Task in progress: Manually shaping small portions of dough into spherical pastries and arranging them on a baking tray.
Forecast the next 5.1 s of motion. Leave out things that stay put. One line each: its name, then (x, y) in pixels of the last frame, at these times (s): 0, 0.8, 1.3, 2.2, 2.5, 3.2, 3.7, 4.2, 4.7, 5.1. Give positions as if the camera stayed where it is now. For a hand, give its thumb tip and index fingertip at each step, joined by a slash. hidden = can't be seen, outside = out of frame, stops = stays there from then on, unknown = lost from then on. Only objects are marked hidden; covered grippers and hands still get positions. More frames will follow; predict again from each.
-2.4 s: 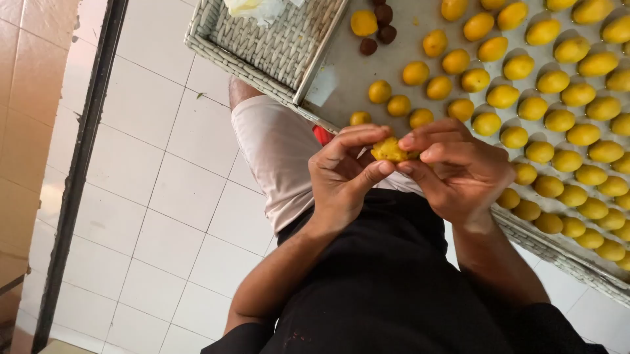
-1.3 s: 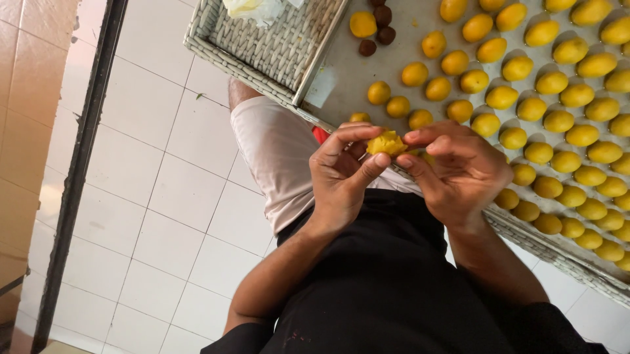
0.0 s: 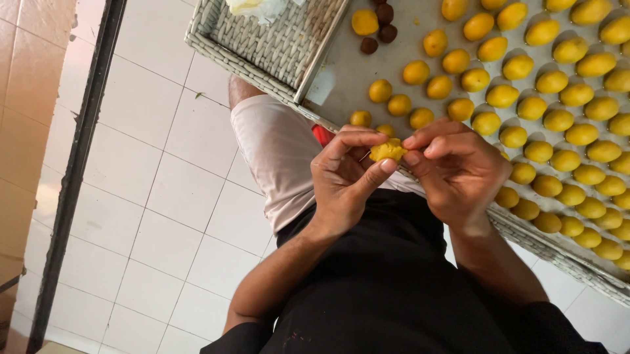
yellow dough ball: (388, 151) (386, 146) (389, 150) (381, 143) (385, 148) (380, 147) (396, 156) (394, 176) stops
left hand: (391, 169)/(383, 141) (394, 164)/(391, 129) (390, 162)/(392, 136) (384, 152)/(390, 125) (382, 157)/(386, 129) (373, 150)/(374, 128) (378, 157)/(383, 133) (382, 172)/(387, 154) (382, 171)/(391, 154) (384, 173)/(392, 151)
right hand: (406, 156)/(430, 155) (393, 153)/(409, 164) (412, 157)/(446, 158) (390, 153)/(411, 160) (403, 155)/(428, 155) (394, 164)/(411, 172) (388, 172)/(418, 164) (384, 186)/(416, 174) (381, 196)/(411, 175) (381, 195)/(405, 174)

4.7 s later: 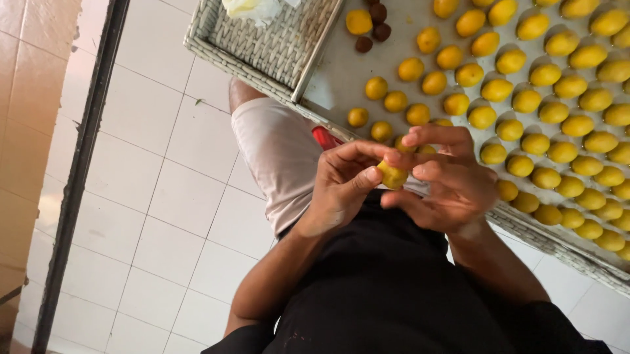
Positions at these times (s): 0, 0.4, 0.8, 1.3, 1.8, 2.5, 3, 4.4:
yellow dough ball: (393, 174) (392, 173) (384, 160) (378, 163) (376, 168) (366, 165) (373, 162) (361, 143)
left hand: (380, 171)/(389, 154) (381, 173)/(389, 151) (376, 172)/(381, 138) (384, 175)/(383, 142) (379, 179)/(380, 150) (373, 175)/(372, 149) (382, 173)/(380, 147) (349, 146)/(368, 127)
right hand: (378, 195)/(408, 174) (378, 194)/(401, 173) (370, 172)/(404, 164) (391, 161)/(415, 158) (387, 158)/(405, 149) (377, 165)/(397, 144) (391, 157)/(413, 142) (383, 167)/(404, 189)

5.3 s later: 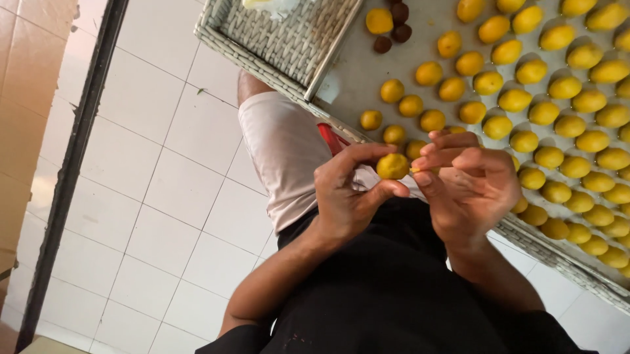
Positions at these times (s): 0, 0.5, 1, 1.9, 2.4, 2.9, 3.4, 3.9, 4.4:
left hand: (407, 189)/(389, 151) (409, 188)/(393, 146) (407, 185)/(401, 145) (383, 169)/(395, 157) (382, 172)/(401, 161) (387, 180)/(400, 162) (390, 185)/(397, 164) (391, 180)/(399, 156) (387, 178)/(395, 159)
right hand: (419, 173)/(457, 163) (407, 173)/(443, 158) (402, 175)/(443, 147) (379, 190)/(418, 156) (376, 189)/(405, 165) (391, 189)/(411, 163) (388, 184)/(419, 163) (392, 179)/(426, 172) (391, 181)/(423, 176)

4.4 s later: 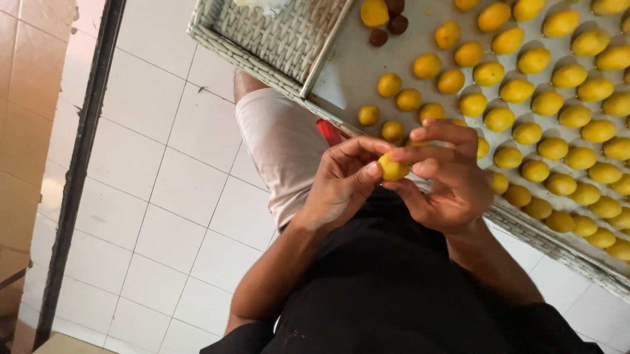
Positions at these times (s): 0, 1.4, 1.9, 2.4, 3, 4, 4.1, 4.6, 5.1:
yellow dough ball: (394, 166) (401, 173) (401, 179) (400, 179) (396, 175) (392, 178) (392, 176) (396, 174) (395, 169)
left hand: (381, 171)/(389, 152) (384, 174)/(399, 147) (389, 176)/(402, 142) (386, 181)/(396, 140) (384, 181)/(392, 136) (385, 184)/(397, 132) (386, 182)/(395, 131) (384, 178)/(391, 128) (383, 175)/(381, 132)
right hand: (386, 175)/(417, 169) (392, 193)/(420, 161) (396, 218)/(419, 156) (405, 206)/(411, 164) (379, 206)/(416, 161) (385, 194)/(411, 167) (383, 191)/(410, 166) (380, 199)/(415, 166) (388, 189)/(415, 164)

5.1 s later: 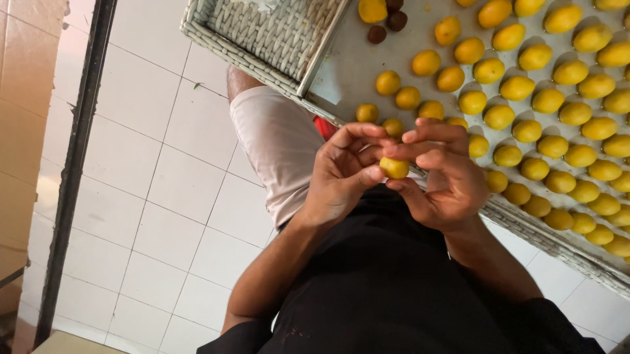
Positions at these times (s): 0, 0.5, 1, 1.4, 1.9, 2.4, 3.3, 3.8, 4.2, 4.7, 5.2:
yellow dough ball: (394, 166) (400, 168) (401, 166) (397, 161) (392, 168) hidden hidden hidden hidden hidden (340, 190)
left hand: (382, 172)/(380, 129) (392, 172)/(388, 154) (391, 167)/(388, 155) (387, 160)/(383, 140) (342, 147)/(371, 114) (355, 164)/(388, 103) (330, 175)/(364, 111) (305, 210)/(330, 145) (327, 177)/(337, 172) (309, 179)/(346, 125) (283, 172)/(338, 110)
right hand: (387, 187)/(414, 161) (397, 185)/(431, 174) (391, 182)/(424, 183) (391, 174)/(422, 181) (388, 188)/(417, 171) (337, 220)/(335, 134) (326, 238)/(308, 188) (385, 145)/(383, 119) (324, 214)/(306, 176) (327, 192)/(313, 143) (319, 190)/(301, 137)

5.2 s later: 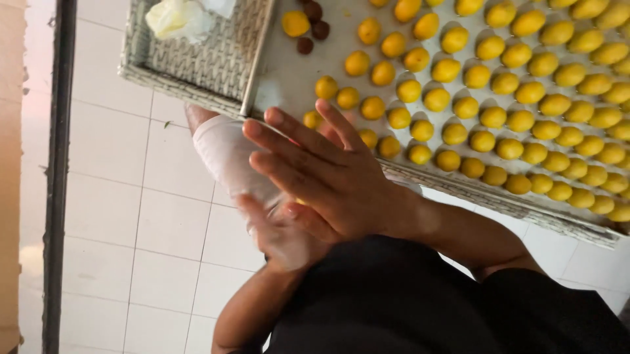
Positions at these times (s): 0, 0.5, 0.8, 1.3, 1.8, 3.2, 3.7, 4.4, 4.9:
yellow dough ball: (300, 201) (301, 195) (297, 194) (291, 190) (286, 187) hidden hidden hidden (277, 199)
left hand: (241, 196)/(283, 127) (189, 223)/(269, 122) (258, 200)/(289, 149) (266, 177)/(302, 130) (191, 197)/(266, 109) (235, 195)/(236, 137) (237, 216)/(238, 177) (254, 218)/(241, 179) (215, 217)/(274, 150)
right hand: (280, 205)/(250, 160) (297, 211)/(270, 151) (270, 229)/(249, 188) (285, 188)/(261, 142) (285, 196)/(256, 159) (257, 251)/(217, 210) (255, 237)/(220, 199) (257, 239)/(217, 210) (248, 203)/(214, 179)

